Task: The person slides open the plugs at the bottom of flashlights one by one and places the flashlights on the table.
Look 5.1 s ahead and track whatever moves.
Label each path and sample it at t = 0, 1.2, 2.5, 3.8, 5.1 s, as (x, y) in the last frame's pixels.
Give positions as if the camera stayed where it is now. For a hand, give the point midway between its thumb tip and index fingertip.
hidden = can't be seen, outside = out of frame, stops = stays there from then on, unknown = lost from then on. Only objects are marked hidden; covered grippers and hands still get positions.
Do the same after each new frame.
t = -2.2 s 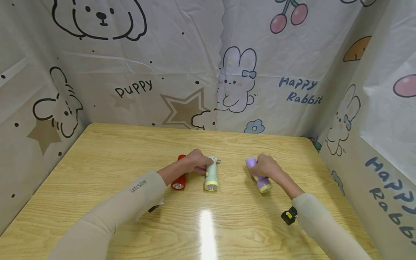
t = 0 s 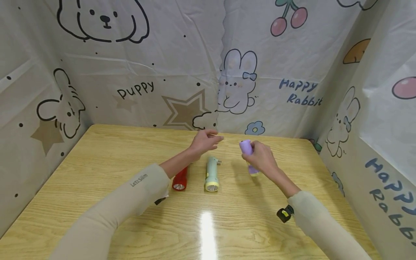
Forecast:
purple flashlight with yellow rim: (250, 157) (243, 149) (239, 146) (236, 144) (235, 141)
left hand: (216, 136) (222, 133) (229, 134) stops
right hand: (241, 150) (235, 142) (231, 139) (229, 139) (227, 137)

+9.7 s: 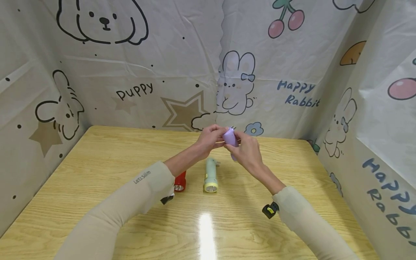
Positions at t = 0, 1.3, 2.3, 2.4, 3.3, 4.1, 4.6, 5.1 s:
purple flashlight with yellow rim: (233, 144) (234, 147) (237, 152) (237, 153) (239, 158) (242, 163) (242, 167) (242, 170)
left hand: (222, 131) (225, 134) (228, 140) (228, 140) (231, 145) (234, 152) (234, 156) (234, 159)
right hand: (223, 141) (225, 143) (228, 148) (229, 148) (230, 151) (233, 157) (233, 162) (235, 165)

